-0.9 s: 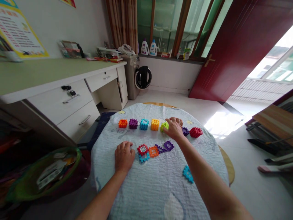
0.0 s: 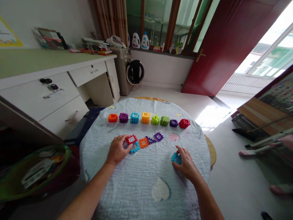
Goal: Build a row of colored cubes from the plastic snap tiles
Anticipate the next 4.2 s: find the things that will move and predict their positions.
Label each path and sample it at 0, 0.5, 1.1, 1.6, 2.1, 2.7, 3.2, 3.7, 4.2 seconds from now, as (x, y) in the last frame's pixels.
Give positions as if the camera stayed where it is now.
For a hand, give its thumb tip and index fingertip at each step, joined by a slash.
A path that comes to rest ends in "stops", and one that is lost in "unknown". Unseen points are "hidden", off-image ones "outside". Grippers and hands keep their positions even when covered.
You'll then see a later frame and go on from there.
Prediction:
red square tile with white label: (131, 139) (141, 146) (149, 156) (188, 119) (186, 121) stops
light blue square snap tile: (176, 159) (164, 154) (165, 153) (165, 153) (165, 153) (165, 153) (165, 153) (138, 143) (131, 146)
left hand: (131, 144)/(130, 138) (140, 152)/(141, 143) (134, 144)/(134, 139) (132, 145)/(132, 142) (132, 144)/(132, 142) (136, 152)/(135, 141) (127, 141)/(126, 137) (117, 139)/(118, 137) (119, 141)/(120, 137)
right hand: (175, 162)/(174, 147) (166, 156)/(165, 145) (149, 161)/(148, 154) (188, 124)/(185, 117) (187, 123)/(185, 115) (172, 144)/(169, 143) (165, 159)/(165, 150) (140, 148)/(138, 139) (134, 154)/(133, 142)

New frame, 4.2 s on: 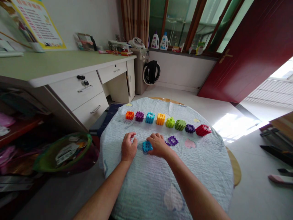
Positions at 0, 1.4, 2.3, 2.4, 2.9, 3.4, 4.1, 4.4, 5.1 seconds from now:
dark purple square snap tile: (173, 141) (173, 141) (173, 141) (171, 138) (178, 143) (182, 147) stops
dark purple triangle snap tile: (165, 143) (165, 143) (165, 143) (165, 143) (165, 143) (164, 143) (159, 147) (157, 149) (181, 145)
orange square snap tile: (158, 144) (158, 144) (158, 144) (158, 144) (158, 144) (158, 144) (157, 147) (150, 148) (147, 145)
left hand: (135, 138)/(136, 135) (136, 140)/(137, 136) (139, 141)/(141, 138) (139, 141)/(140, 138) (139, 141)/(141, 138) (139, 141)/(141, 138) (149, 148)/(150, 140) (154, 153)/(153, 143) (150, 148)/(149, 140)
right hand: (148, 154)/(147, 142) (168, 127)/(168, 121) (175, 147)/(171, 144) (174, 146)/(170, 139) (178, 142)/(177, 138) (167, 147)/(163, 139) (164, 150)/(159, 145) (157, 154)/(153, 145) (180, 148)/(182, 143)

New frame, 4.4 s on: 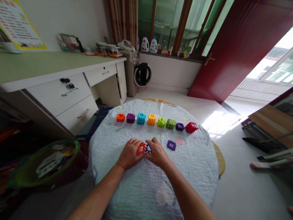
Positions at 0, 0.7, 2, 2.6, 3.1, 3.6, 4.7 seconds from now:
dark purple square snap tile: (171, 145) (171, 146) (179, 125) hidden hidden hidden hidden
dark purple triangle snap tile: (148, 149) (171, 143) (180, 124) hidden hidden hidden hidden
orange square snap tile: (141, 149) (139, 146) (138, 146) (139, 147) (140, 146) (143, 144) (120, 117)
left hand: (145, 153)/(144, 144) (142, 148)/(140, 141) (139, 146)/(139, 141) (141, 148)/(141, 142) (141, 150)/(143, 140) (140, 148)/(140, 137) (121, 124)/(122, 118)
right hand: (148, 153)/(144, 145) (171, 146)/(172, 141) (181, 128)/(179, 122) (180, 135)/(178, 129) (153, 154)/(148, 144) (150, 145)/(149, 138) (163, 145)/(161, 142)

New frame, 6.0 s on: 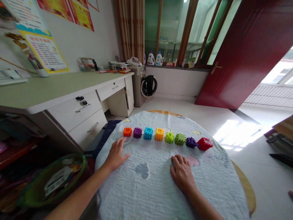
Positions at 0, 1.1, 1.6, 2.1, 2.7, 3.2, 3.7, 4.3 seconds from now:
left hand: (128, 151)/(126, 139) (127, 163)/(128, 159) stops

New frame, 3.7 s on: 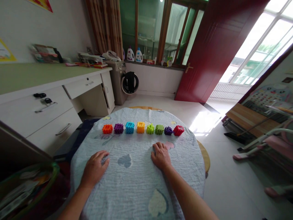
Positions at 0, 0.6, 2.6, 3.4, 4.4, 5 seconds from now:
stack of red snap tiles: (179, 131) (179, 131) (179, 139) (154, 154) (155, 161) (155, 161)
stack of orange snap tiles: (108, 129) (108, 129) (108, 129) (108, 129) (109, 129) (108, 136)
left hand: (108, 158)/(108, 155) (108, 159)/(108, 155) (106, 158)/(106, 155) (106, 158)/(107, 155) (108, 134)/(111, 123) (110, 141)/(110, 135)
right hand: (153, 153)/(152, 148) (153, 153)/(152, 149) (177, 140)/(180, 135) (159, 152)/(157, 143) (167, 150)/(166, 144) (167, 129)/(171, 125)

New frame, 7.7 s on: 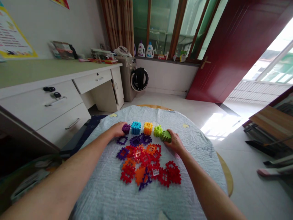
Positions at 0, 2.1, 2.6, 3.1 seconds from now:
stack of violet snap tiles: (126, 128) (123, 148) stops
stack of olive green snap tiles: (167, 137) (151, 176) stops
stack of light blue snap tiles: (136, 128) (144, 139) (143, 146) (143, 146)
stack of lime green snap tiles: (158, 131) (155, 144) (158, 158) (158, 158)
stack of yellow snap tiles: (148, 128) (148, 128) (148, 128) (147, 137)
left hand: (125, 135)/(128, 127) (140, 141)/(147, 128) (138, 186)/(139, 149) (145, 189)/(146, 160)
right hand: (166, 142)/(166, 131) (159, 150)/(154, 135) (160, 135)/(158, 130) (143, 133)/(145, 131)

